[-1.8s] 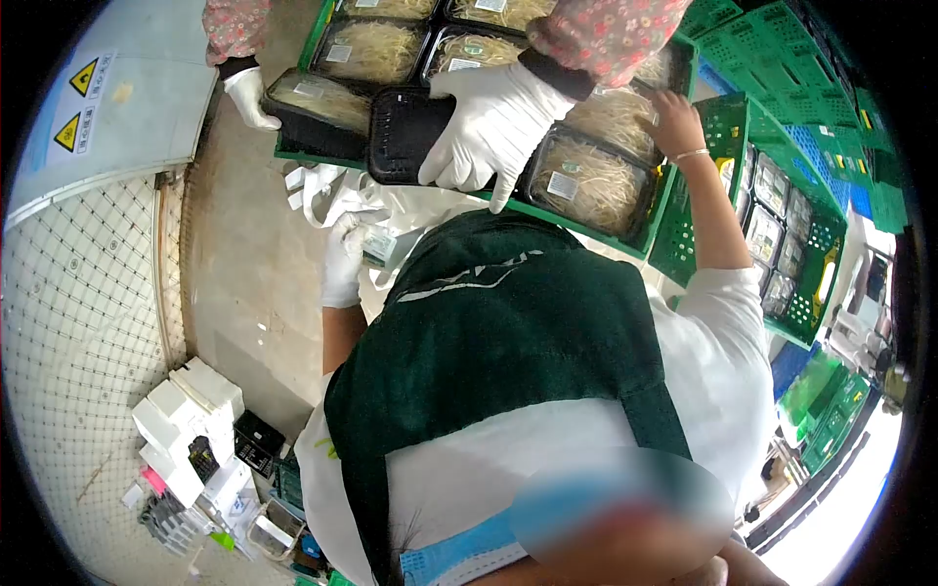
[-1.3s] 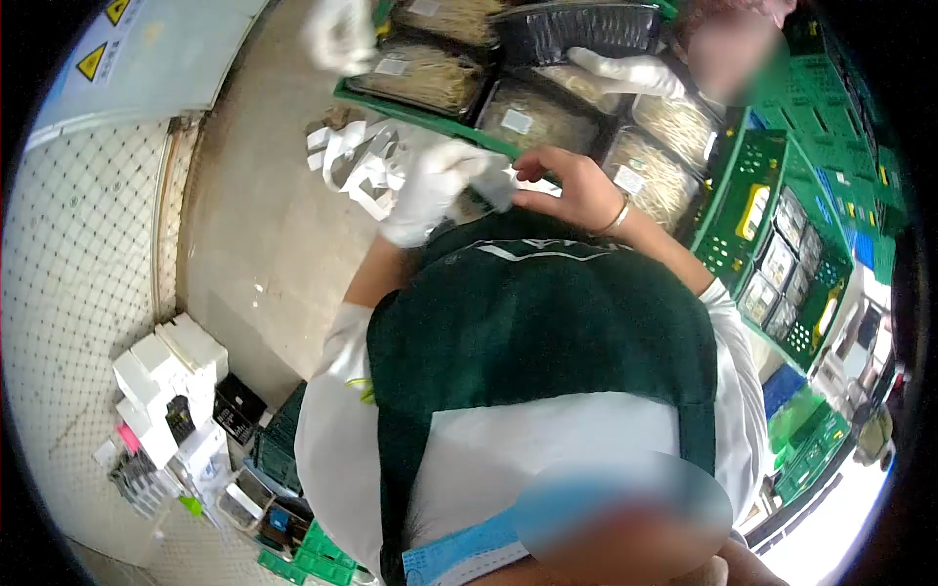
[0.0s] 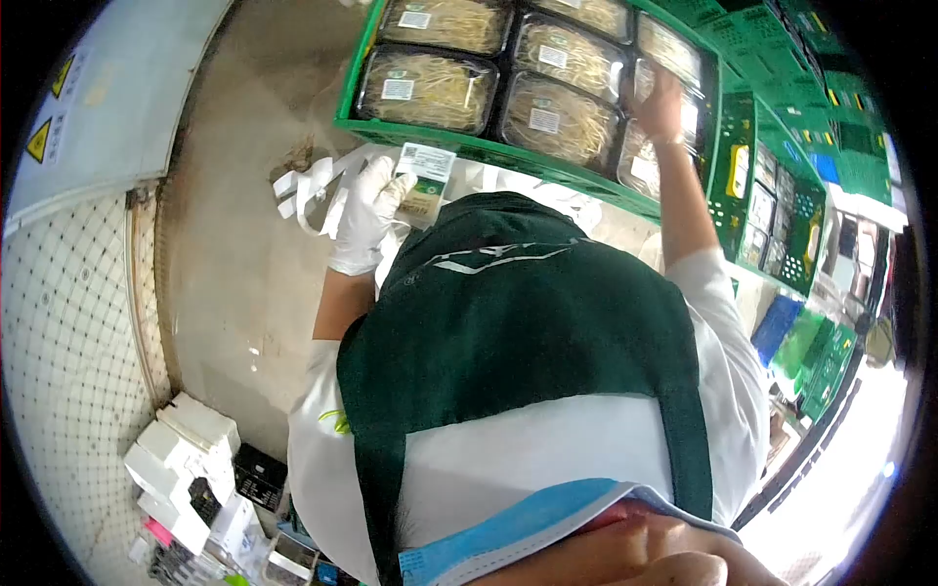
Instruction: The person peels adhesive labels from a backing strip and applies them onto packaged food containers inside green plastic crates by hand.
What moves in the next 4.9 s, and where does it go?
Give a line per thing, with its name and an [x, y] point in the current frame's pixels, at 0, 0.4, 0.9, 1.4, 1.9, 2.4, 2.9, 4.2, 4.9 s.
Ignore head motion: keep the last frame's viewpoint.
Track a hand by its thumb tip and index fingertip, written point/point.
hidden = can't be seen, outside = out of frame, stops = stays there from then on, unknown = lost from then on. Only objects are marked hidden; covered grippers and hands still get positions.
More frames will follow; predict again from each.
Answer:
label backing strip: [421, 188] [418, 171] [402, 193] [374, 185] [398, 157] [397, 155] [373, 165] [361, 149] [384, 140]
green and tan adhesive label: hidden hidden [451, 101] [434, 92] [444, 97] [447, 89] [450, 81] stops
green and tan adhesive label: hidden hidden hidden hidden hidden hidden hidden outside [459, 20]
left hand: [410, 179]/[411, 172] [405, 166]/[411, 159] [410, 185]/[401, 177] [365, 173]/[373, 146] [395, 126]/[398, 115] [391, 124]/[394, 123] [365, 149]/[372, 149] [362, 154]/[366, 145] [381, 115]/[389, 102]
right hand: [623, 80]/[648, 55] [654, 79]/[668, 63] [463, 73]/[472, 68] [449, 95]/[448, 65] [448, 67]/[427, 61] [460, 90]/[457, 88] [459, 98]/[462, 102] [483, 7]/[482, 10] [452, 32]/outside

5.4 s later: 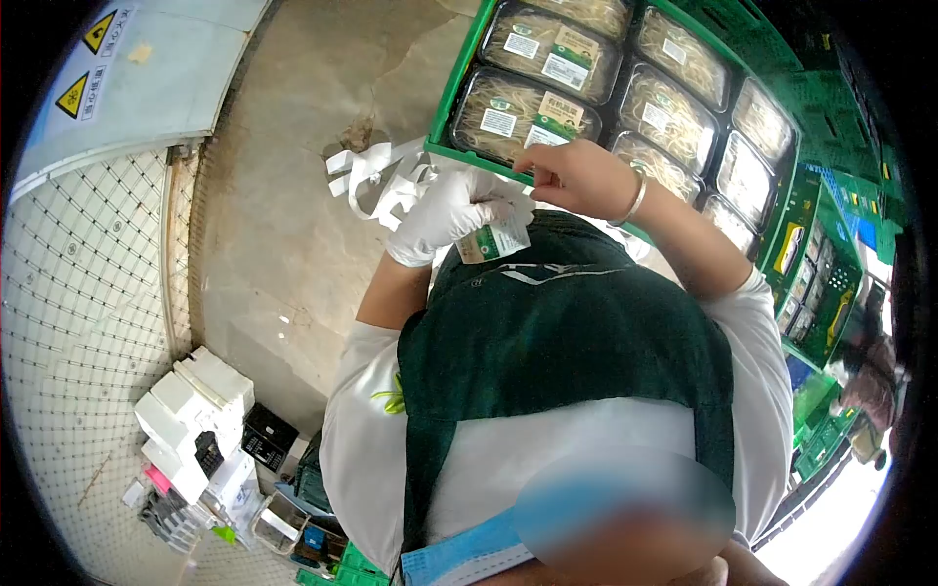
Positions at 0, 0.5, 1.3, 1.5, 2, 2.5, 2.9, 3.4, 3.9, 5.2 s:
label backing strip: [491, 239] [499, 220] [463, 227] [463, 184] [509, 120] [524, 117] [532, 110] [485, 146] [486, 179] [491, 185]
green and tan adhesive label: [554, 123] [554, 123] [554, 123] [554, 123] [554, 123] [554, 123] [554, 123] [554, 123] [550, 136] [550, 144]
left hand: [509, 207]/[515, 187] [502, 190]/[507, 152] [460, 198]/[464, 181] [456, 155]/[469, 139] [537, 81]/[539, 51] [537, 84]/[538, 53] [545, 84]/[537, 59] [504, 117]/[498, 91] [507, 154]/[504, 116] [512, 154]/[520, 122]
right hand: [536, 198]/[513, 160] [560, 122]/[558, 103] [568, 44]/[574, 40] [577, 34]/[582, 28] [582, 28]/[566, 21] [605, 57]/[599, 65] [594, 40]/[587, 47] [579, 82]/[570, 69] [552, 106]/[535, 98] [548, 121]/[544, 116]

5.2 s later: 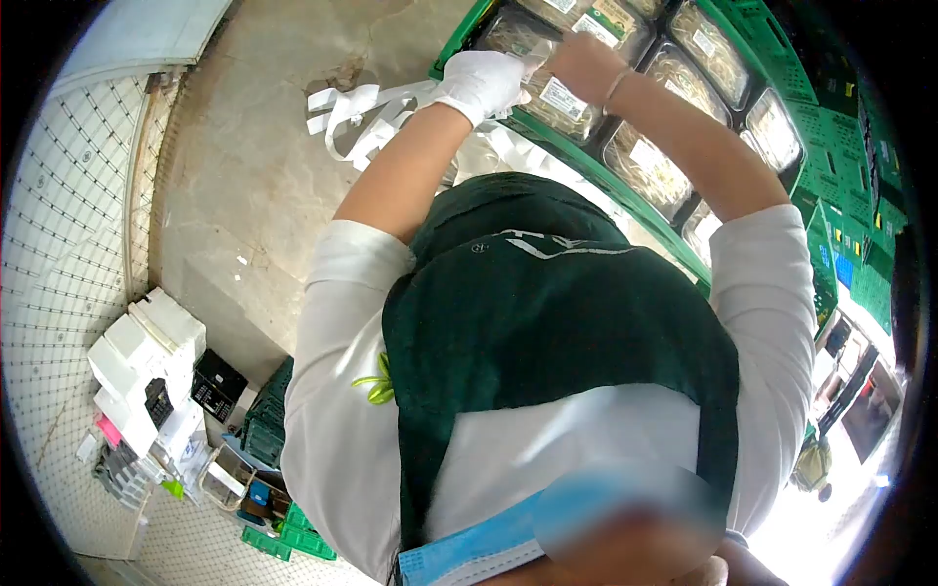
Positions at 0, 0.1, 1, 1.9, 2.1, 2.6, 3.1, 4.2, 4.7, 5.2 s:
label backing strip: [495, 123] [495, 124] [488, 108] [533, 55] [533, 57] [533, 64] [537, 64] [521, 74] [550, 120] [488, 149]
green and tan adhesive label: [566, 94] [566, 97] [585, 85] stops
green and tan adhesive label: [602, 22] [602, 22] [602, 22] [602, 22] [602, 22] [602, 22] [602, 25] [575, 19] [592, 43] [618, 3]
left hand: [526, 95]/[539, 65] [524, 95]/[536, 65] [510, 69]/[512, 38] [572, 29]/[584, 3] [567, 29]/[581, 3] [569, 25]/outside [570, 24]/outside outside/[589, 10] [607, 59]/[611, 64] [526, 92]/[524, 74]
right hand: [568, 71]/[565, 66] [589, 96]/[588, 90] [591, 106]/[590, 111] [627, 51]/[616, 55] [618, 48]/[606, 46] [638, 7]/[632, 13] [627, 6]/[616, 7] [643, 17]/[635, 11] [629, 66]/[645, 60] [615, 16]/[628, 5]

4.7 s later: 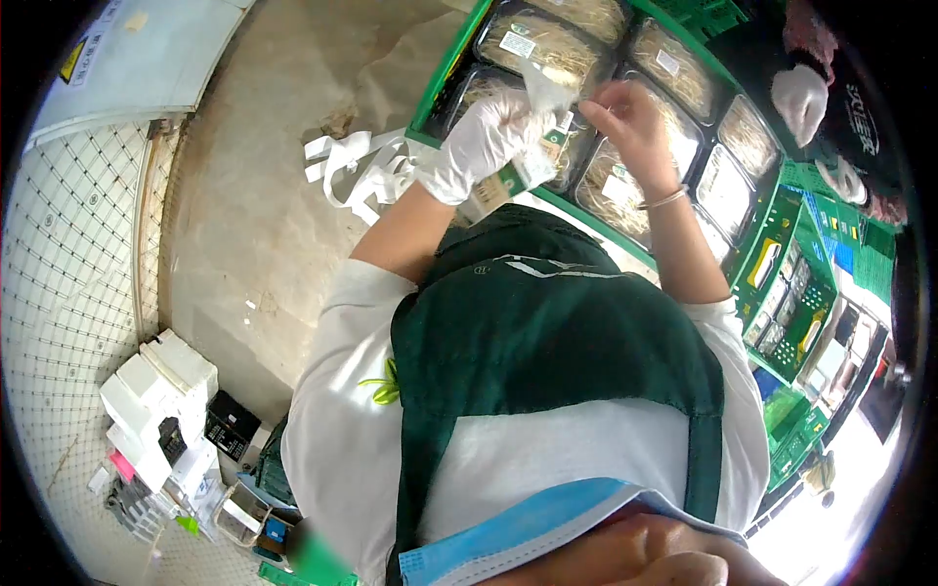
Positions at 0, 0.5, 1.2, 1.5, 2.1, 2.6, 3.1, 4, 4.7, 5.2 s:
label backing strip: [506, 182] [454, 213] [470, 161] [501, 175] [530, 166] [508, 201] [629, 270] [630, 295] [663, 279] [684, 315]
green and tan adhesive label: [548, 91] [578, 38] [561, 57] stops
green and tan adhesive label: hidden hidden hidden [511, 148] [595, 4] hidden hidden hidden hidden hidden
green and tan adhesive label: hidden hidden hidden hidden hidden hidden [618, 231] [647, 197] stops
green and tan adhesive label: hidden hidden hidden hidden hidden hidden hidden [644, 272] [709, 258] [709, 256]
left hand: [552, 115]/[560, 116] [481, 158]/[483, 136] [477, 171]/[464, 86] [495, 175]/[479, 71] [531, 153]/[530, 146] [502, 184]/[506, 172] [643, 261]/[627, 238] [645, 272]/[646, 257] [665, 274]/[664, 263] [695, 294]/[691, 294]
right hand: [582, 111]/[600, 100] [572, 55]/[586, 39] [544, 71]/[554, 47] [523, 156]/[527, 129] [605, 5]/outside [583, 25]/[596, 7] [688, 239]/[692, 230] [646, 284]/[651, 259] [706, 271]/[726, 246] [727, 282]/[730, 273]

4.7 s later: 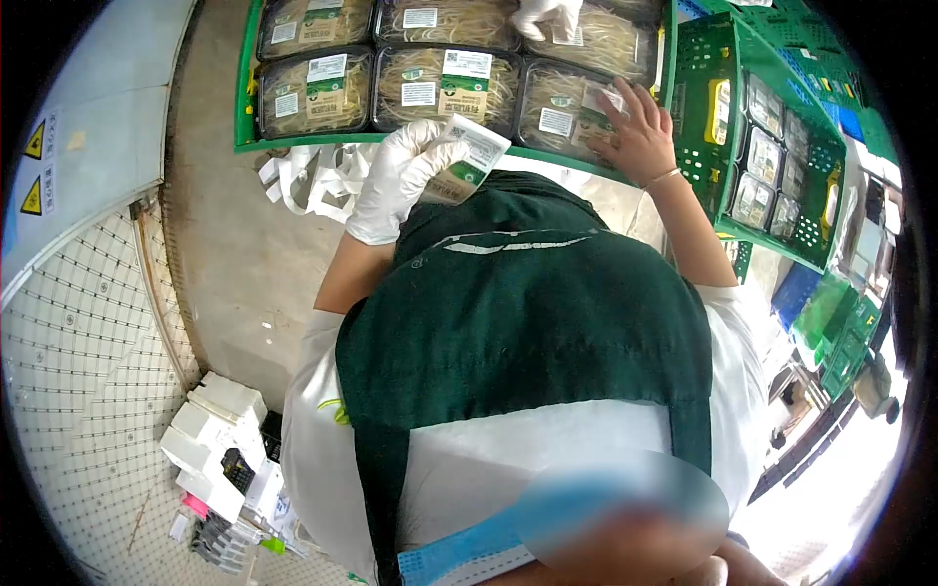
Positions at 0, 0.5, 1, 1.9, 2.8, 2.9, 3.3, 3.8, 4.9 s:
label backing strip: [466, 158] [530, 190] [510, 173] [474, 155] [362, 150] [359, 149] [378, 162] [379, 131] [493, 108]
green and tan adhesive label: hidden hidden [508, 151] [625, 43] stops
green and tan adhesive label: hidden hidden hidden hidden hidden hidden [407, 113] outside outside
left hand: [461, 150]/[461, 138] [531, 157]/[531, 159] [505, 151]/[502, 96] [465, 158]/[469, 140] [354, 162]/[362, 152] [349, 162]/[359, 150] [382, 123]/[386, 108] [364, 133]/[368, 129] [480, 124]/[480, 116]
right hand: [599, 132]/[609, 88] [580, 122]/[581, 107] [521, 167]/[524, 149] [625, 61]/[637, 24] [463, 11]/outside [458, 19]/outside [415, 105]/[411, 82] outside outside

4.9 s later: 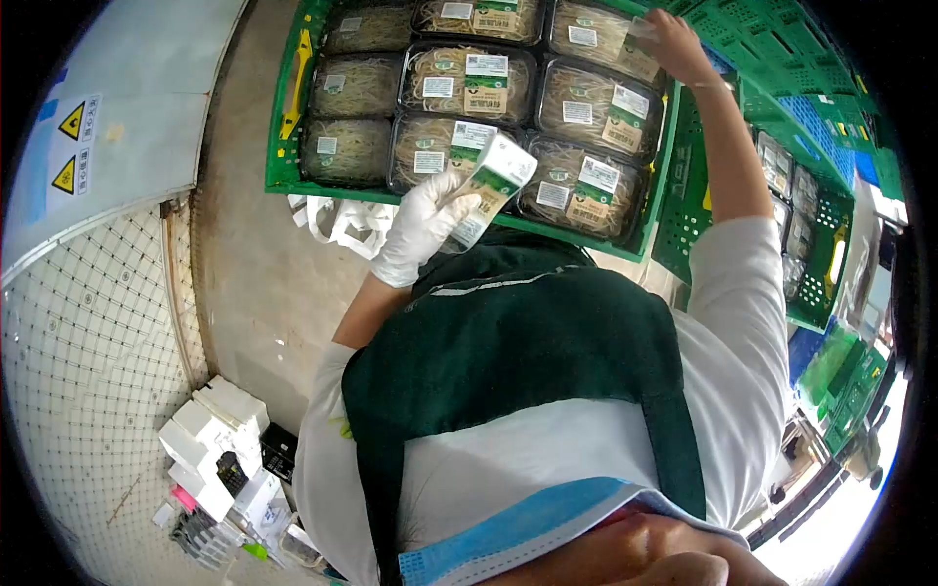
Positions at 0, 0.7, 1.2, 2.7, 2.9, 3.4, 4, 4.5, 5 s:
label backing strip: [488, 190] [412, 241] [294, 268] [284, 244] [283, 225] [306, 212] [310, 208] [339, 198] [348, 211]
green and tan adhesive label: hidden [424, 204] [344, 153] [357, 144] stops
green and tan adhesive label: hidden hidden hidden hidden hidden hidden [319, 180] [447, 101] [479, 96]
left hand: [475, 205]/[477, 196] [407, 219]/[409, 184] [289, 274]/[292, 264] [276, 233]/[281, 229] [276, 209]/[282, 207] [297, 216]/[304, 204] [304, 184]/[310, 169] [332, 210]/[334, 196] [343, 204]/[347, 191]
right hand: [642, 36]/[646, 16] [439, 194]/[429, 171] [335, 133]/[331, 120] [365, 99]/[369, 64] [306, 167]/[321, 142] [377, 21]/[381, 2] [329, 166]/[332, 147] [455, 78]/[463, 57] [480, 109]/[489, 72]

